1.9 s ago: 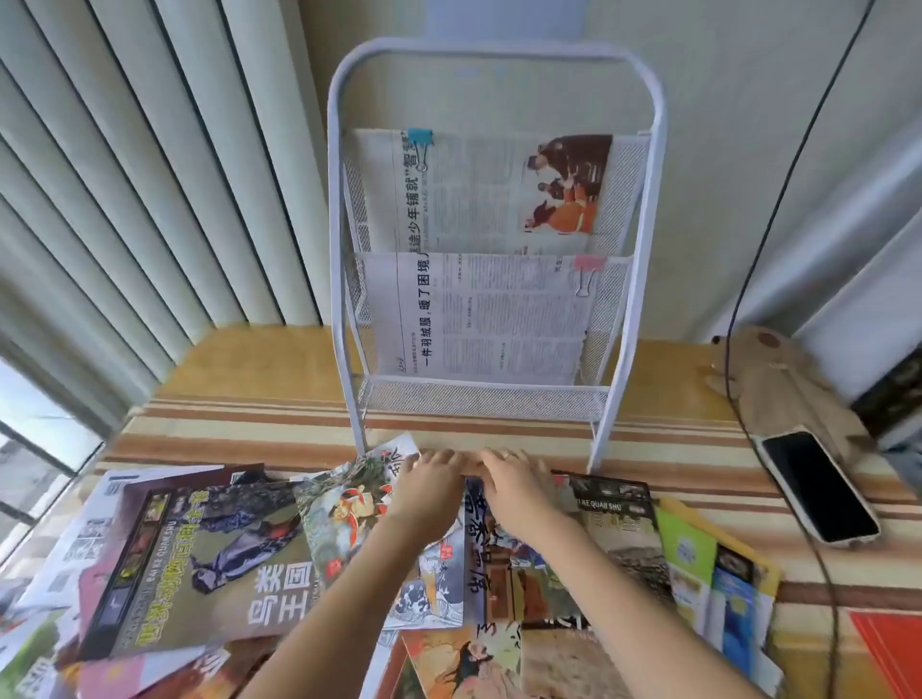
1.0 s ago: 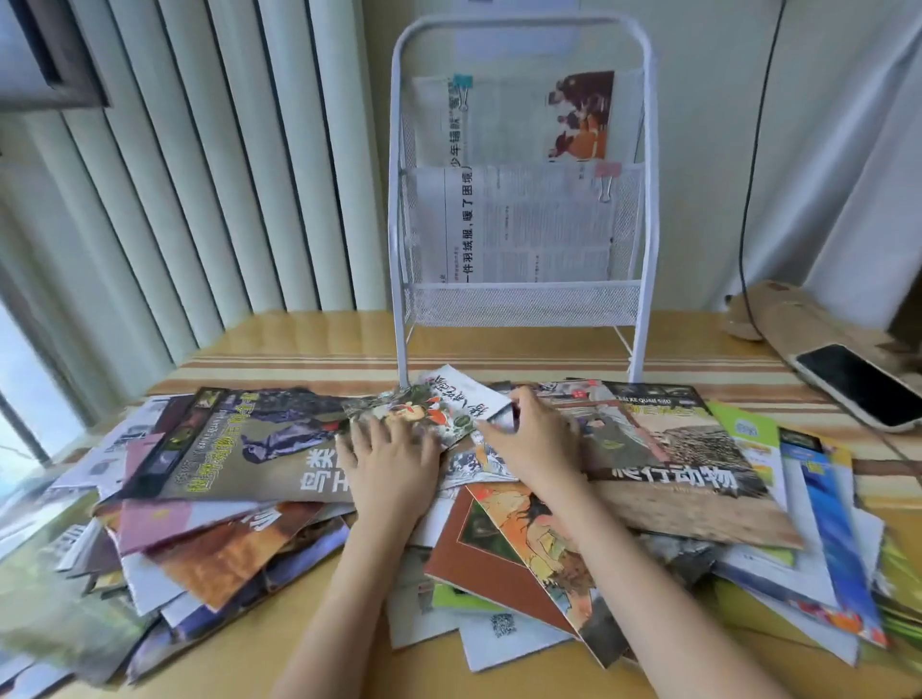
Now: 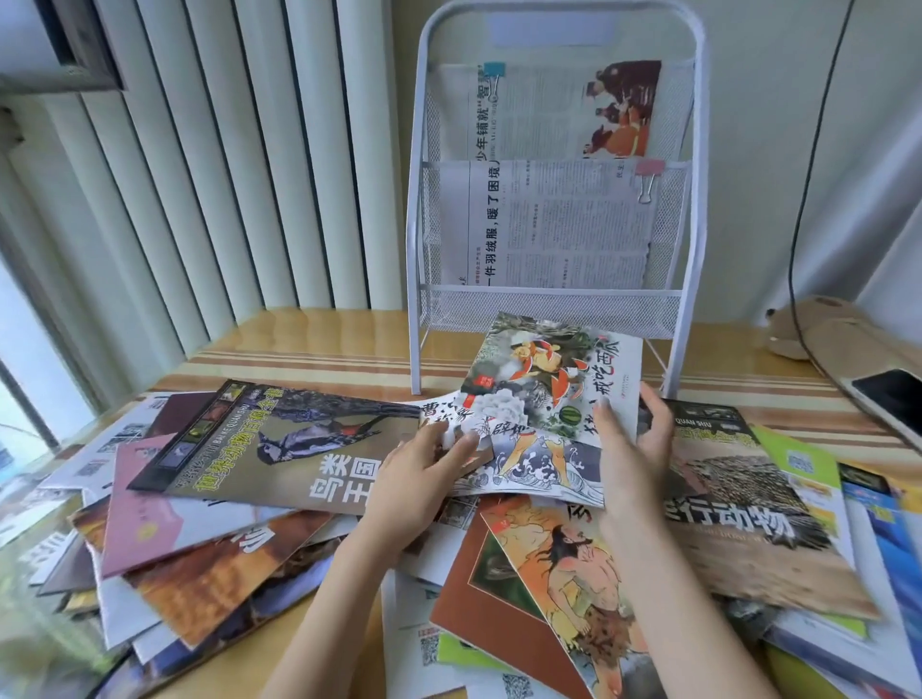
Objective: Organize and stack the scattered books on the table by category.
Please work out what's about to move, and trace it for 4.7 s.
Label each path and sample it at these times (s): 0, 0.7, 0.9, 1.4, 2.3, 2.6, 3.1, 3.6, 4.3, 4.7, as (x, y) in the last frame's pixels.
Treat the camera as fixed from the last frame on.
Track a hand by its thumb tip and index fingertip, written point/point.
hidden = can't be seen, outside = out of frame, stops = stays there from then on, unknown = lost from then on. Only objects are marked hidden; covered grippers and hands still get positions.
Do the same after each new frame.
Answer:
Pigsy watermelon picture book: (553, 378) (527, 404) (530, 388) (552, 386) (574, 357) (565, 357) (514, 363) (487, 363) (399, 385) (410, 392)
elephant picture book: hidden hidden hidden (458, 398) (443, 355) (439, 357) hidden hidden hidden hidden
picture book with blue wave cover: (526, 454) (552, 476) (561, 474) (547, 475) (486, 445) (501, 450) hidden hidden hidden hidden
left hand: (475, 435)/(463, 444) (555, 526)/(525, 436) (544, 483)/(537, 444) (456, 427)/(470, 434) (436, 416)/(431, 399) (437, 410)/(432, 391) (475, 415)/(462, 387) (450, 423)/(441, 371) (402, 405)/(385, 395) (408, 412)/(388, 402)
right hand: (602, 398)/(639, 380) (540, 428)/(556, 410) (547, 440)/(561, 401) (576, 434)/(583, 404) (599, 419)/(613, 379) (593, 418)/(607, 393) (492, 417)/(466, 477) (542, 432)/(565, 409) (527, 379)/(524, 383) (505, 398)/(509, 413)

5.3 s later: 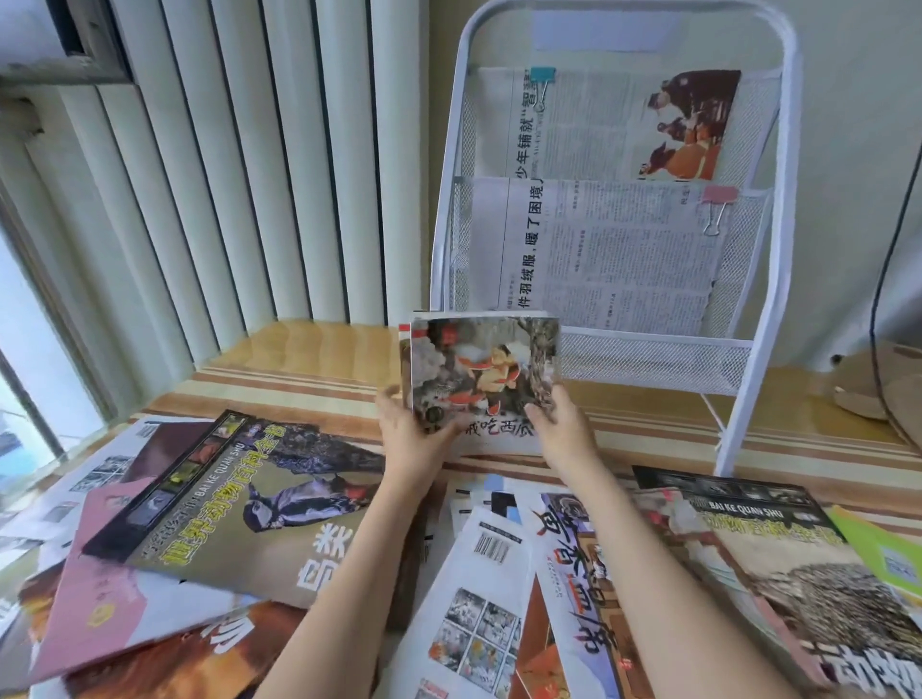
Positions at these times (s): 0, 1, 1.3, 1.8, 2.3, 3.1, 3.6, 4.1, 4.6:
Huang Xiang picture book with boy in blue: (583, 591) (649, 602) (605, 544) (528, 502) (533, 443) (480, 383) (487, 393) (482, 402) (482, 402)
gray illustrated picture book: (706, 569) hidden hidden (468, 417) (454, 367) hidden hidden hidden hidden
left hand: (469, 419)/(407, 382) (455, 415)/(454, 374) (558, 498)/(556, 496) (493, 468)/(487, 471) (440, 432)/(427, 414) (429, 434)/(397, 418) (461, 434)/(472, 408) (660, 636)/(609, 512) (574, 525)/(529, 489)
right hand: (523, 401)/(528, 391) (556, 536)/(549, 481) (533, 475)/(535, 425) (549, 461)/(609, 415) (575, 402)/(627, 334) (543, 406)/(555, 388) (616, 503)/(643, 463) (680, 568)/(712, 524) (578, 560)/(623, 499)

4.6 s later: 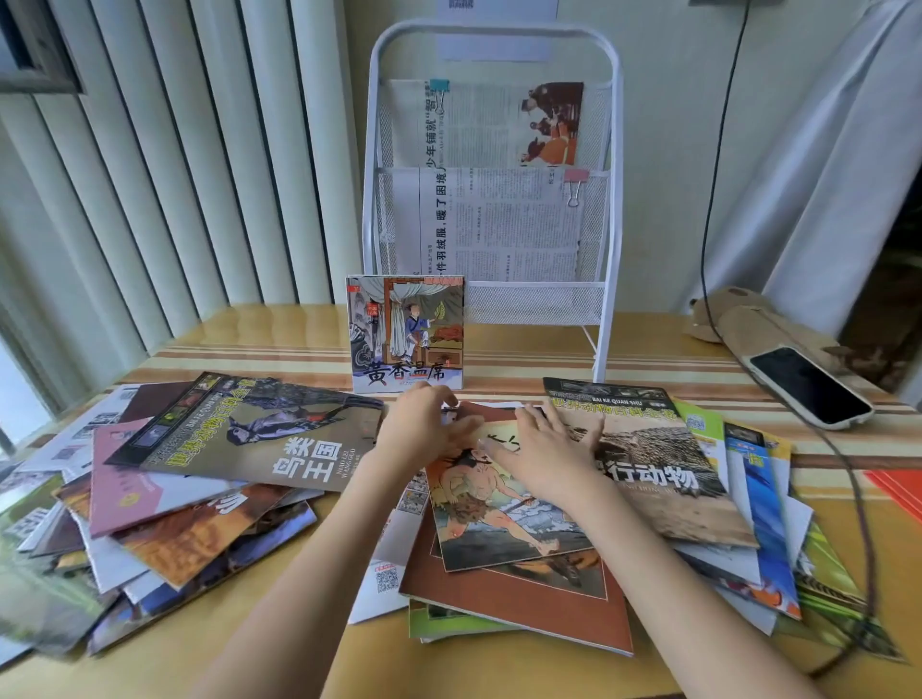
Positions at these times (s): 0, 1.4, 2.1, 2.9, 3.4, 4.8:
orange Kuafu chasing the sun book: (501, 497) (405, 323) (405, 339) stops
reptile encyclopedia: (651, 461) (651, 461) (643, 468) (565, 481) (563, 463) (467, 460)
red-brown tiger book: (519, 569) (519, 569) (507, 519) (481, 542) (482, 548) hidden
left hand: (479, 415)/(449, 400) (404, 375)/(338, 342) (498, 445)/(468, 391) (480, 459)/(480, 435) (483, 443)/(490, 398) (423, 438)/(408, 409)
right hand: (479, 434)/(517, 399) (452, 357)/(471, 321) (544, 436)/(575, 413) (500, 459)/(502, 418) (559, 452)/(625, 389) (510, 420)/(528, 401)

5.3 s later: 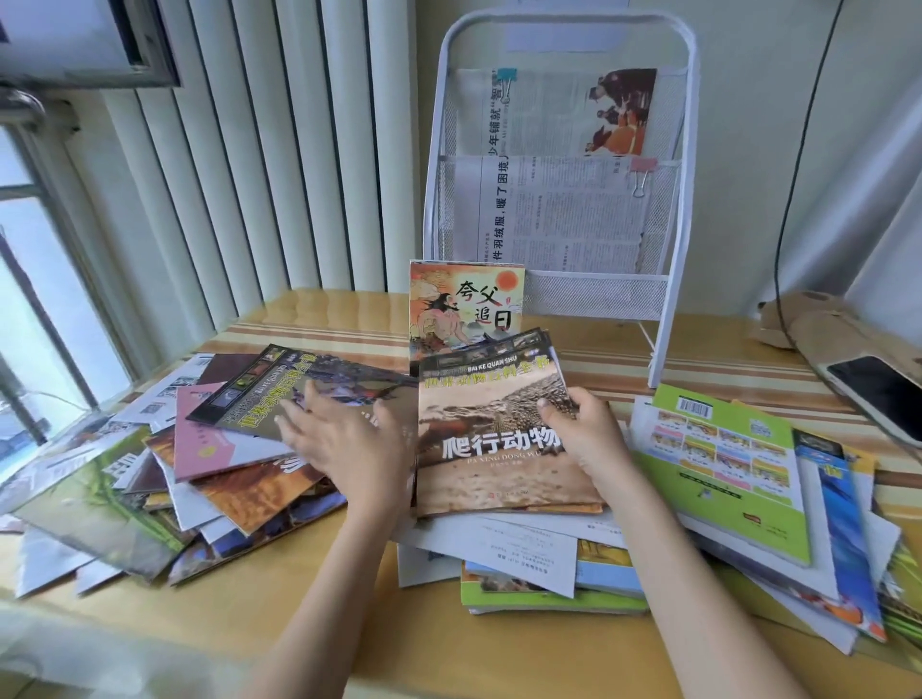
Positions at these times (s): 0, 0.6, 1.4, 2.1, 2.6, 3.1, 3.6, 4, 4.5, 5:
reptile encyclopedia: (500, 428) (501, 424) (545, 412) hidden hidden hidden hidden hidden hidden hidden
bird encyclopedia with woodpecker: (295, 396) (340, 379) (387, 356) (516, 416) (507, 418) (468, 414) (489, 405) (495, 404) (509, 408) (654, 273)
left hand: (373, 408)/(311, 389) (378, 391)/(344, 366) (359, 372)/(352, 354) (469, 408)/(465, 370) (480, 398)/(467, 388) (438, 399)/(427, 398) (452, 398)/(442, 386) (460, 406)/(451, 395) (474, 408)/(463, 387) (539, 324)/(541, 329)
right hand: (537, 395)/(563, 382) (546, 394)/(575, 378) (597, 389)/(625, 376) (603, 380)/(607, 376) (562, 381)/(580, 371) (633, 399)/(626, 400) (589, 456)/(562, 405) (559, 454)/(557, 403) (603, 387)/(579, 384) (663, 288)/(686, 281)

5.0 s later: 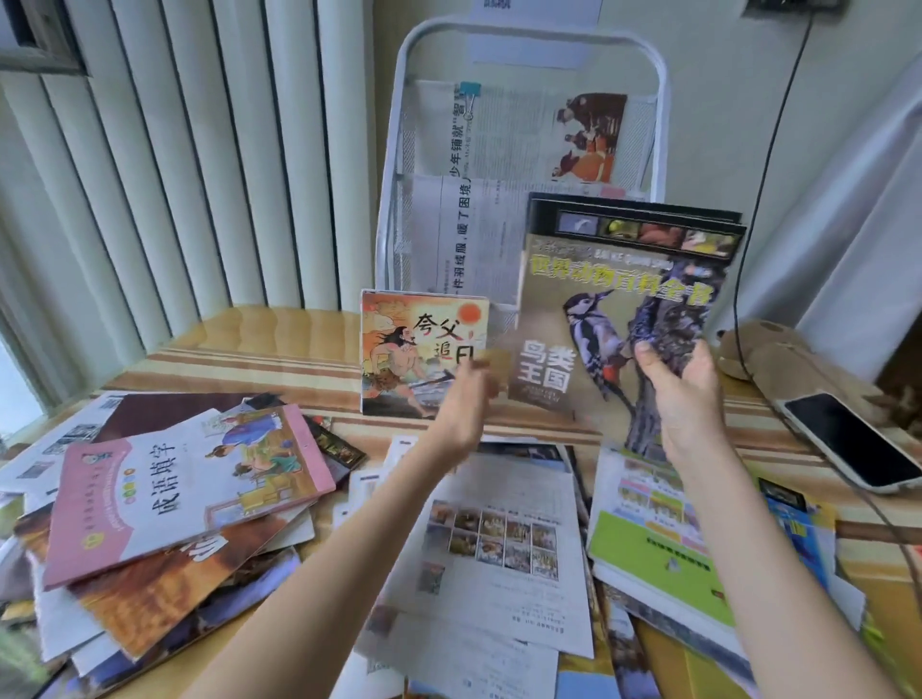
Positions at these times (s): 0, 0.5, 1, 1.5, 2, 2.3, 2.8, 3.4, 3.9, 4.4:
bird encyclopedia with woodpecker: (622, 329) (557, 333) (564, 336) stops
green idiom puzzle book: (663, 540) (663, 540) (663, 540) (696, 531) (697, 522) (728, 504) (725, 480) (525, 502) (406, 487) (426, 489)
pink idiom puzzle book: (184, 487) (184, 487) (184, 487) (184, 487) (184, 487) (184, 487) (184, 487) (184, 487) (189, 475) (315, 381)
left hand: (499, 373)/(501, 373) (535, 456)/(510, 448) (538, 450)/(520, 449) (645, 498)/(593, 458) (659, 495)/(629, 441) (672, 463)/(677, 450) (620, 449)/(647, 448) (405, 482)/(400, 438) (309, 468)/(277, 442) (264, 412)/(283, 379)
right hand: (630, 337)/(653, 327) (579, 336)/(602, 323) (653, 371)/(658, 369) (694, 468)/(731, 439) (696, 472)/(712, 435) (736, 444)/(771, 418) (724, 426)/(694, 435) (556, 456)/(555, 407) (445, 434)/(451, 384) (460, 448)/(450, 423)

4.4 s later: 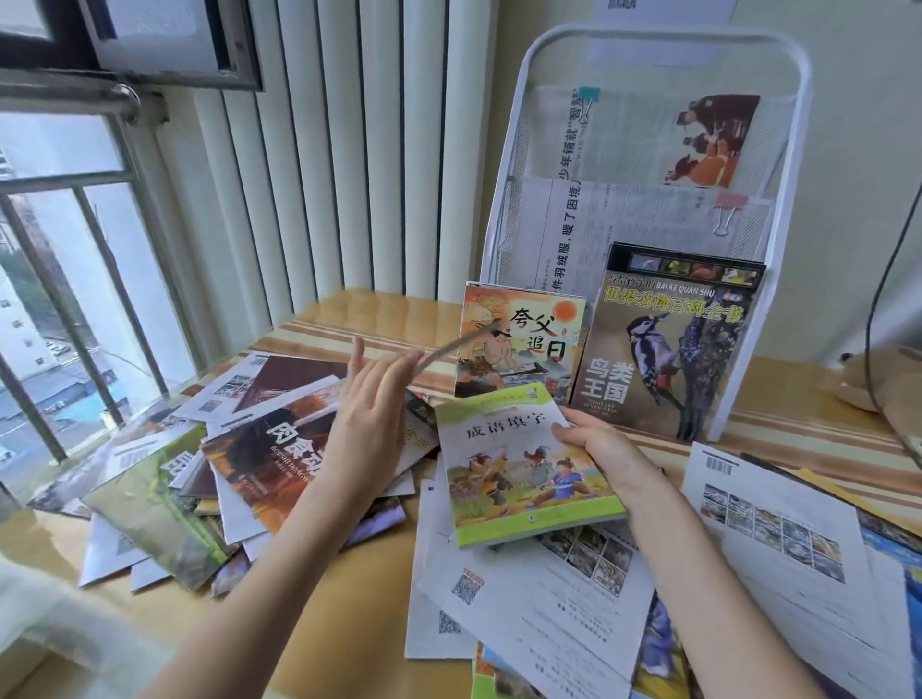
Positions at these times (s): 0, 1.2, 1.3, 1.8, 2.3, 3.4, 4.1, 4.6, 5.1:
green idiom puzzle book: (521, 464) (549, 285) (539, 286) (637, 377) hidden hidden hidden hidden hidden
pink idiom puzzle book: (432, 357) (547, 394) (543, 397) (550, 393) (511, 419) (386, 349) stops
left hand: (392, 379)/(412, 353) (528, 378)/(498, 332) (530, 386)/(495, 334) (484, 376)/(494, 390) (385, 373)/(363, 350) (351, 377)/(334, 343) (362, 377)/(354, 357) (491, 361)/(470, 351) (495, 358)/(473, 341)
right hand: (549, 436)/(540, 412) (553, 391)/(552, 389) (542, 412)/(546, 399) (555, 405)/(556, 401) (526, 380)/(520, 380) (405, 337)/(409, 348) (470, 380)/(459, 396) (539, 386)/(561, 360) (535, 383)/(558, 348)

